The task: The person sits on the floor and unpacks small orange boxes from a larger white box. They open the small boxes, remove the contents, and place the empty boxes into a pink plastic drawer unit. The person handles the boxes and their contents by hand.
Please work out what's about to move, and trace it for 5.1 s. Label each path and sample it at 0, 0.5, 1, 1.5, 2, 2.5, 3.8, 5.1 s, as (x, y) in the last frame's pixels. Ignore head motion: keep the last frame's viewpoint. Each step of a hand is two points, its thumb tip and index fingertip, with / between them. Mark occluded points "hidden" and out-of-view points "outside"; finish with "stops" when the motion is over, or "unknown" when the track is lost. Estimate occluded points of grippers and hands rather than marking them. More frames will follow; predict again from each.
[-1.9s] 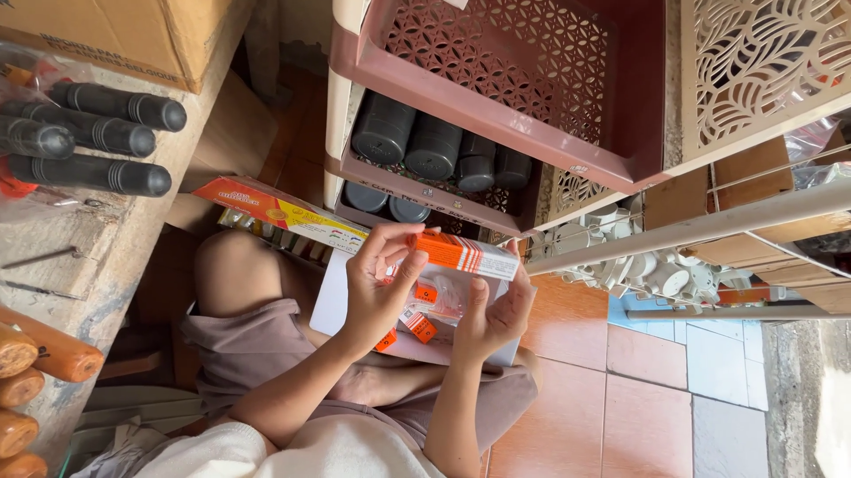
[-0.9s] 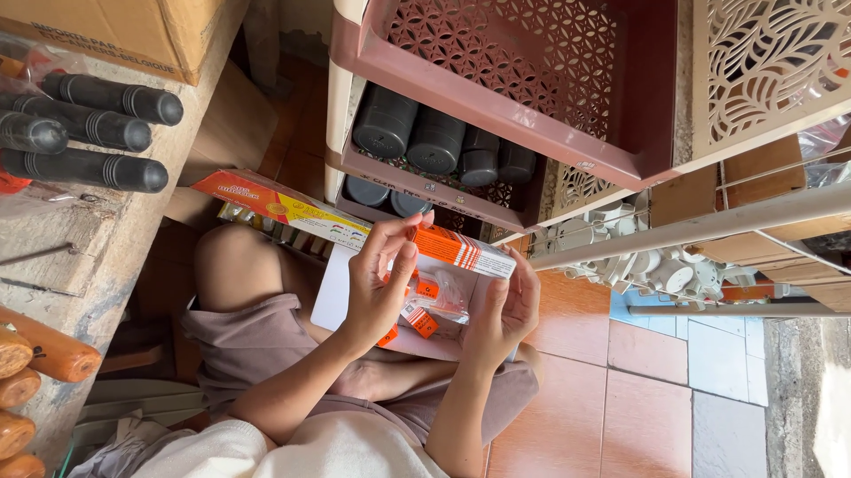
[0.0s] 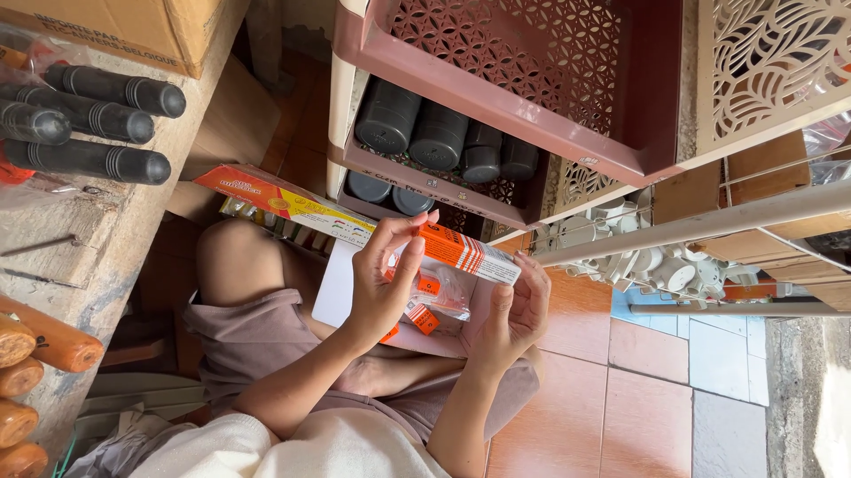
left hand: (422, 242)/(431, 220) (442, 256)/(428, 221) (426, 248)/(432, 224) (403, 242)/(434, 219) (418, 249)/(430, 213) (428, 251)/(432, 217) (432, 255)/(435, 207) (418, 245)/(416, 241)
right hand: (502, 282)/(513, 262) (498, 282)/(509, 262) (503, 283)/(512, 262) (510, 279)/(517, 261) (502, 279)/(523, 262) (498, 282)/(517, 268) (499, 279)/(528, 253) (499, 280)/(518, 261)

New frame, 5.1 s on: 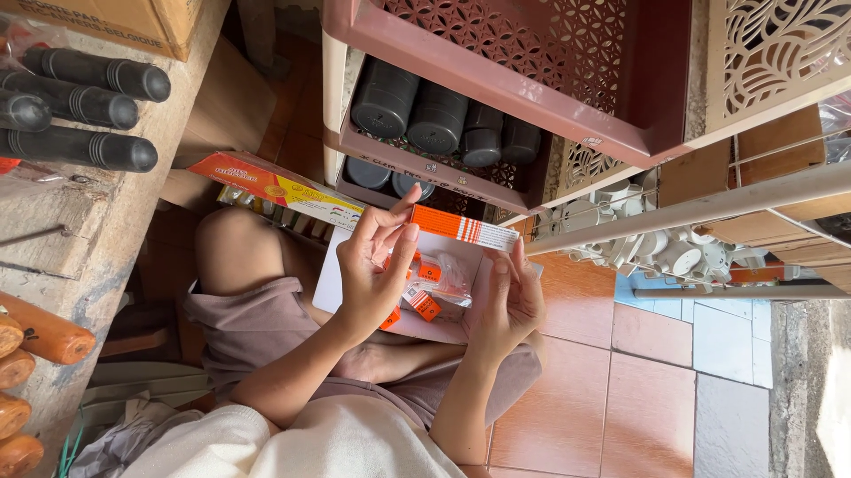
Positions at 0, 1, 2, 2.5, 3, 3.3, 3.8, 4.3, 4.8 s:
left hand: (418, 229)/(417, 226) (412, 227)/(417, 228) (415, 232)/(422, 230) (422, 235)/(425, 227) (428, 241)/(437, 220) (423, 238)/(433, 218) (439, 244)/(419, 221) (414, 235)/(414, 209) (428, 244)/(424, 224)
right hand: (503, 266)/(522, 247) (505, 268)/(522, 249) (507, 267)/(524, 252) (507, 262)/(516, 246) (510, 265)/(528, 250) (505, 265)/(524, 249) (489, 266)/(509, 262) (504, 268)/(519, 253) (496, 275)/(526, 247)

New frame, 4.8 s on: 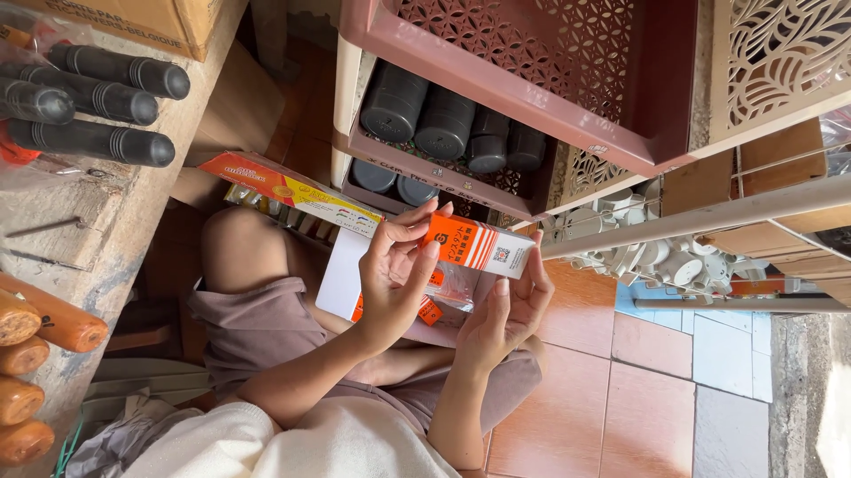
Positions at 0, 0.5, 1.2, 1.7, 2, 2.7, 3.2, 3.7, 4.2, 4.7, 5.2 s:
small orange and white glue box: (477, 246) (477, 245) (443, 236) (446, 242) (454, 242) (456, 238) (454, 242) (457, 247) (465, 233) (454, 235) (471, 239)
left hand: (438, 246)/(434, 227) (444, 249)/(443, 217) (446, 253)/(400, 205) (427, 250)/(406, 219) (422, 247)/(412, 225) (444, 248)/(417, 217) (438, 246)/(415, 218) (423, 238)/(416, 224) (420, 223)/(429, 205) (428, 228)/(413, 205) (448, 248)/(432, 208)
right hand: (503, 279)/(534, 253) (494, 277)/(528, 253) (475, 277)/(501, 254) (475, 276)/(505, 257) (484, 269)/(514, 247) (476, 250)/(515, 242) (479, 254)/(511, 248) (499, 262)/(512, 254) (499, 260)/(514, 240) (469, 266)/(497, 257) (487, 258)/(520, 237)

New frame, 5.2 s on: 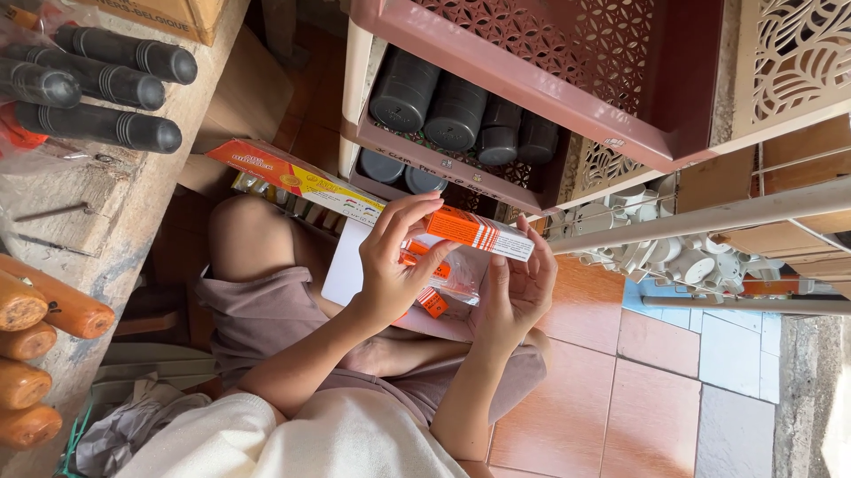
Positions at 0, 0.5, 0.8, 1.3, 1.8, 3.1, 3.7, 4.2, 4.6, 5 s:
small orange and white glue box: (480, 234) (486, 236) (485, 236) (481, 233) (476, 236) (458, 234) (468, 239) (482, 252) (474, 266) (470, 272)
left hand: (457, 242)/(441, 201) (459, 242)/(447, 209) (459, 242)/(446, 202) (464, 243)/(446, 188) (461, 254)/(444, 186) (446, 238)/(440, 179) (440, 228)/(444, 192) (451, 242)/(460, 217) (466, 278)/(469, 249) (483, 283)/(495, 265)
right hand: (496, 253)/(530, 233) (504, 257)/(537, 242) (501, 259)/(538, 244) (507, 267)/(531, 249) (495, 278)/(515, 264) (468, 276)/(510, 229) (500, 280)/(522, 228) (526, 285)/(527, 259) (491, 293)/(512, 272) (480, 291)/(505, 273)

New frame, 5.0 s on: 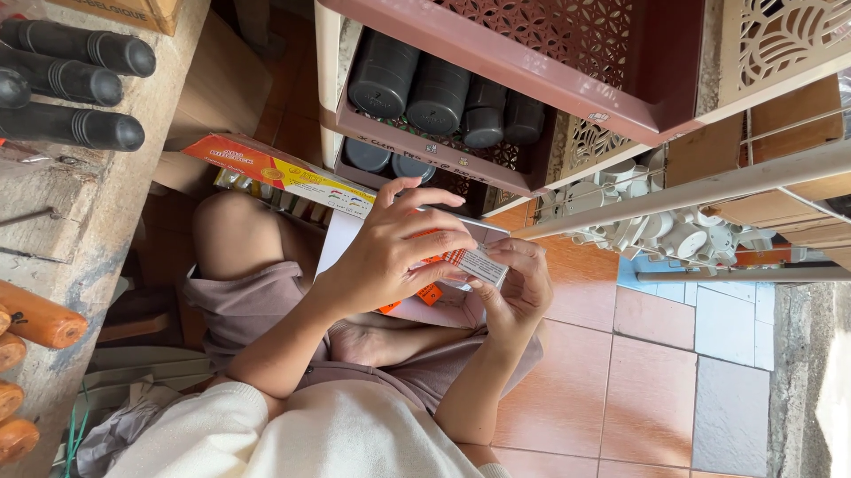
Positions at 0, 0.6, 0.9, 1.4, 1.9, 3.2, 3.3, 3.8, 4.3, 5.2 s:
small orange and white glue box: (453, 256) (453, 262) (451, 263) (453, 261) (454, 259) (418, 172) (412, 163) (429, 158) (452, 153) outside
left hand: (466, 266)/(476, 247) (465, 270)/(473, 254) (465, 271)/(468, 256) (471, 270)/(476, 251) (470, 268)/(480, 251) (398, 161)/(427, 135) (391, 155)/(426, 127) (410, 141)/(440, 107) (447, 179)/(447, 115) outside
right hand: (465, 275)/(490, 256) (469, 286)/(485, 262) (472, 281)/(485, 258) (476, 271)/(484, 255) (484, 267)/(483, 253) (406, 229)/(421, 211) (408, 236)/(434, 199) (428, 171)/(436, 144) (455, 170)/(450, 144) outside

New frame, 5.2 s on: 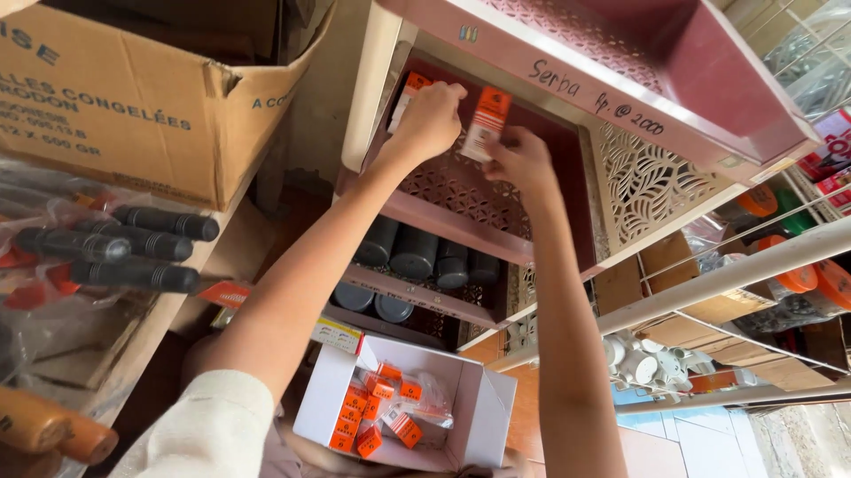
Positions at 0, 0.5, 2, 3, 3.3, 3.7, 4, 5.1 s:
small orange and white glue box: (485, 125) (457, 137) (452, 136) (441, 144) stops
left hand: (447, 115)/(459, 94) (439, 125)/(446, 114) (439, 123)/(445, 111) (426, 132)/(424, 132) (425, 135)/(428, 125) (425, 135)/(428, 120) (422, 141)/(425, 128) (425, 127)/(431, 120)
right hand: (486, 142)/(495, 136) (467, 146)/(472, 142) (447, 157)/(456, 113) (449, 160)/(440, 125) (449, 163)/(444, 130) (449, 159)/(441, 124) (447, 160)/(436, 128) (451, 142)/(445, 121)

